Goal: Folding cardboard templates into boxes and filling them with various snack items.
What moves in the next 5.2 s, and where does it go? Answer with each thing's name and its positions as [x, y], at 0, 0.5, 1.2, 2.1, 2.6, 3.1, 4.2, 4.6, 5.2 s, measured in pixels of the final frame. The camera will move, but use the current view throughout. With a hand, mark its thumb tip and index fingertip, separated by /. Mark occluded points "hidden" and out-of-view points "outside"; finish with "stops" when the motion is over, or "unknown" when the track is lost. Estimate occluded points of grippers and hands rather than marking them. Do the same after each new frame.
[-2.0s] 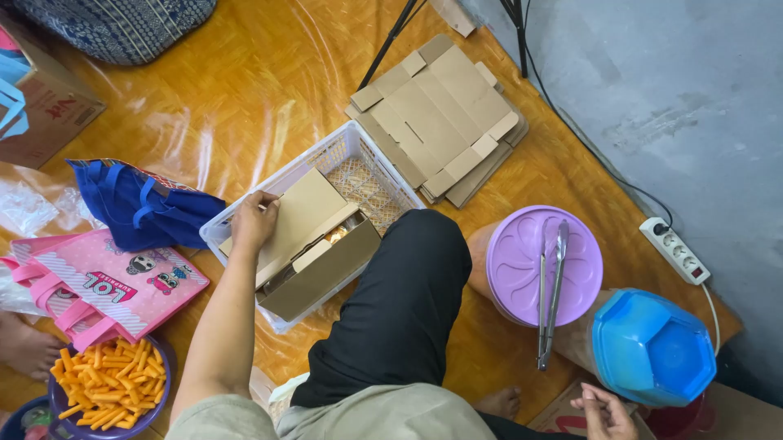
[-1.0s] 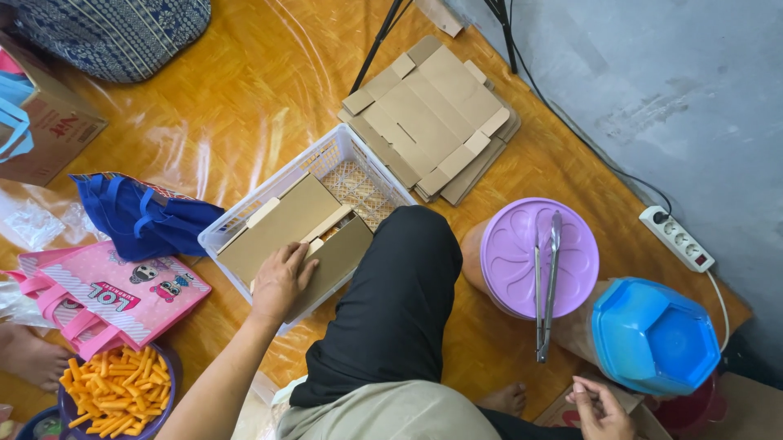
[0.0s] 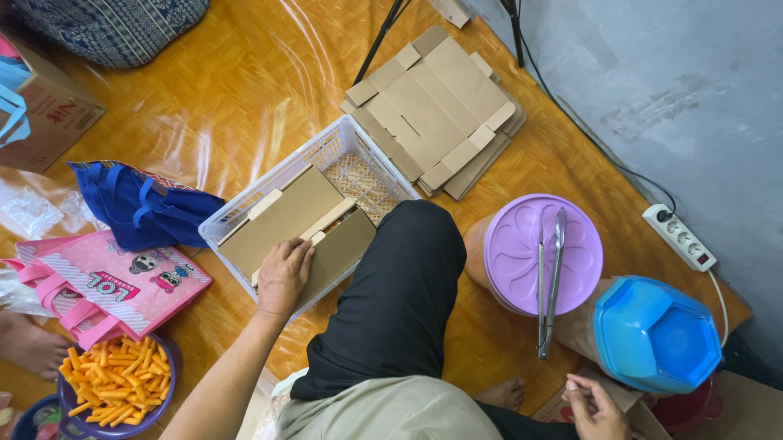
foldable cardboard box template: [431, 106] [431, 106] [431, 106] [431, 106] [434, 99] [424, 101] outside outside outside
left hand: [311, 249]/[309, 241] [309, 244]/[310, 235] [309, 244]/[308, 243] [398, 166]/[394, 167] [449, 188]/[431, 165] [423, 166]/[421, 164] outside outside outside
right hand: [570, 380]/[568, 377] [567, 382]/[564, 378] [565, 383]/[563, 381] [639, 387]/[638, 379] [605, 381]/[591, 381] [598, 373]/[589, 372] outside/[772, 403] outside outside

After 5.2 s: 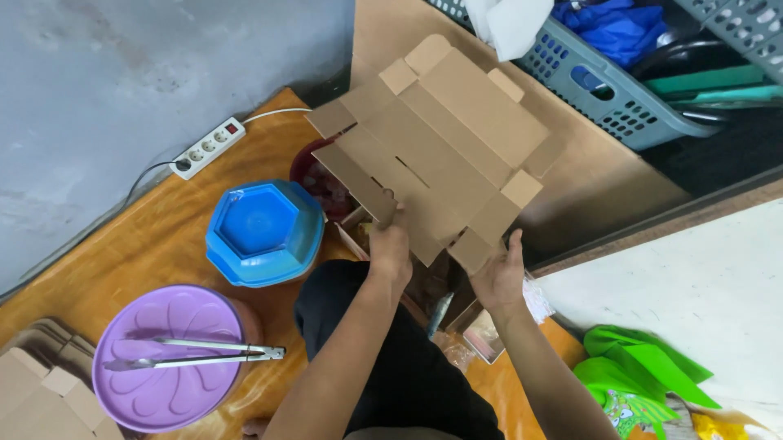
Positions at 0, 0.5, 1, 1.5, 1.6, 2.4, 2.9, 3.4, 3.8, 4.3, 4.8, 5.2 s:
foldable cardboard box template: [438, 149] [415, 181] [450, 210] [452, 212] [453, 215] [449, 218] [448, 212] [448, 198] [536, 189] [485, 185] [429, 219] [426, 217]
feather duster: [443, 306] [486, 248] [530, 206] [454, 219] [435, 219] [481, 214] [529, 218] [555, 157] [652, 61] [583, 33] [504, 213] [481, 194]
left hand: [407, 201]/[401, 200] [416, 197]/[402, 198] [430, 213]/[417, 209] [409, 223]/[406, 228] [408, 220]/[408, 230] [415, 227]/[412, 236] [410, 219]/[386, 205] [426, 195]/[423, 185] [467, 210]/[443, 206] [439, 198]/[442, 207] [412, 217]/[408, 226] [408, 220]/[410, 229]
right hand: [521, 226]/[478, 217] [445, 300]/[452, 305] [523, 276]/[528, 278] [478, 299]/[479, 289] [474, 299]/[477, 300] [497, 280]/[499, 287] [507, 291]/[529, 284] [516, 252]/[519, 254] [619, 201]/[628, 217] [575, 198]/[588, 182] [527, 267]/[528, 275] [508, 264]/[509, 269]

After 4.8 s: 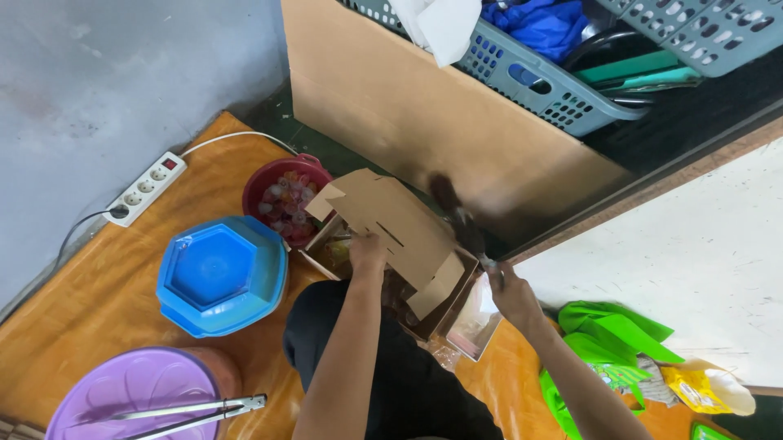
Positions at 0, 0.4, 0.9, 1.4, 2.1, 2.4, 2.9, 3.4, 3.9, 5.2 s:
foldable cardboard box template: [394, 232] [391, 230] [399, 229] [392, 229] [410, 233] [408, 221] [407, 216] [401, 225] stops
feather duster: [465, 225] [441, 210] [402, 224] [451, 227] [480, 216] [501, 216] [498, 210] [384, 222] [414, 230] [442, 220]
left hand: [376, 233]/[374, 242] [373, 236]/[377, 243] [373, 234]/[376, 242] [380, 237]/[382, 244] [389, 226]/[385, 230] [386, 198]/[385, 211] [404, 198]/[404, 225] [381, 239]/[380, 242] [382, 233]/[371, 234] [390, 236]/[380, 234]
right hand: [496, 267]/[498, 272] [477, 266]/[479, 269] [466, 266]/[468, 272] [473, 266]/[482, 275] [476, 253]/[469, 269] [466, 260]/[470, 267] [444, 247]/[447, 251] [442, 281]/[441, 303] [463, 276]/[469, 285] [478, 272]/[488, 282]

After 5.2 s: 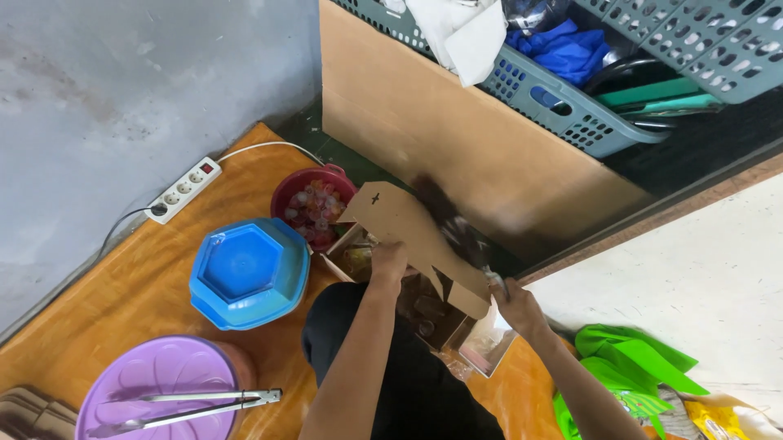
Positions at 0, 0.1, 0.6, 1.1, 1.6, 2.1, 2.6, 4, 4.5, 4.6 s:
foldable cardboard box template: [414, 237] [420, 239] [370, 195] [372, 169] [306, 122] [304, 175] [169, 386] [218, 418] [215, 427] [207, 433]
feather duster: [458, 232] [427, 243] [469, 249] [462, 259] [459, 251] stops
left hand: [406, 243]/[397, 242] [407, 244]/[394, 245] [377, 210]/[366, 210] [395, 214]/[390, 207] [404, 260]/[402, 233] [373, 395]/[323, 340] outside outside outside outside
right hand: [491, 285]/[501, 296] [484, 289]/[491, 298] [477, 301]/[479, 312] [453, 311]/[460, 306] [425, 299]/[476, 244] [410, 251]/[404, 232] [266, 297]/[256, 282] [237, 311]/[216, 314] [242, 312]/[219, 306] [240, 315]/[213, 288]

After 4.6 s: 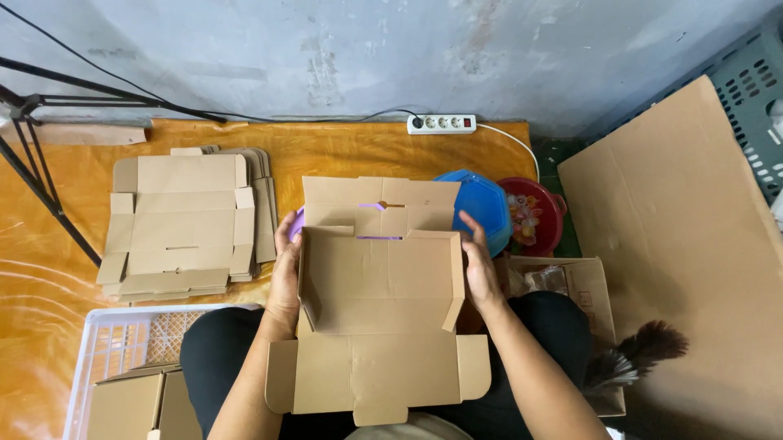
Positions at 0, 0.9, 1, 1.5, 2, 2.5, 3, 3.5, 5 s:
foldable cardboard box template: [379, 293] [378, 320] [378, 321] [382, 332] [370, 223] [387, 176] [400, 206] [376, 241] [368, 259]
left hand: [300, 239]/[295, 212] [298, 233]/[307, 225] [300, 232]/[310, 228] [357, 272]/[348, 238] [301, 203]/[300, 188] [363, 251]/[327, 253] [265, 239]/[288, 210] [281, 254]/[310, 246] [283, 251]/[288, 247]
right hand: [463, 244]/[460, 210] [442, 245]/[435, 231] [431, 253]/[433, 236] [430, 250]/[431, 238] [534, 215]/[526, 206] [430, 256]/[458, 228] [468, 251]/[461, 225] [473, 244]/[436, 240] [459, 250]/[453, 233]

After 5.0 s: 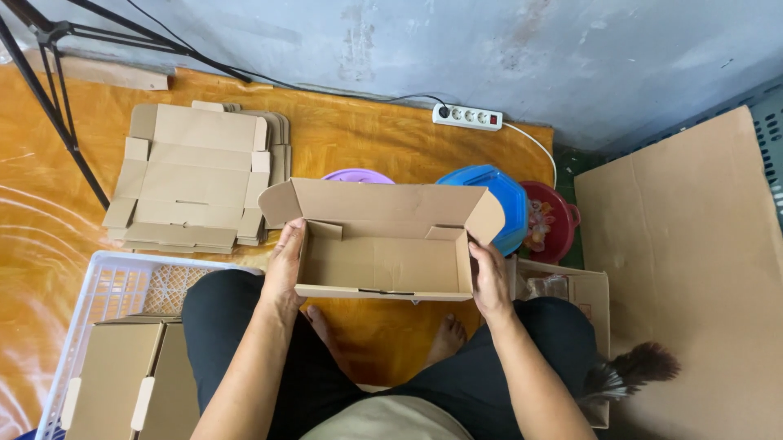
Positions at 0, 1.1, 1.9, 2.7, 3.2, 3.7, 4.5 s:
foldable cardboard box template: [385, 241] [386, 237] [395, 248] [390, 258] [387, 258] [395, 263] [438, 220]
left hand: [302, 220]/[308, 217] [268, 217]/[312, 217] [308, 224]/[308, 203] [311, 227]/[314, 219] [314, 229]/[315, 217] [329, 235]/[331, 217] [362, 195]/[361, 190]
right hand: [477, 245]/[473, 227] [465, 236]/[462, 214] [474, 242]/[477, 221] [476, 232]/[464, 222] [465, 242]/[459, 222] [459, 242]/[462, 230] [512, 223]/[513, 217]

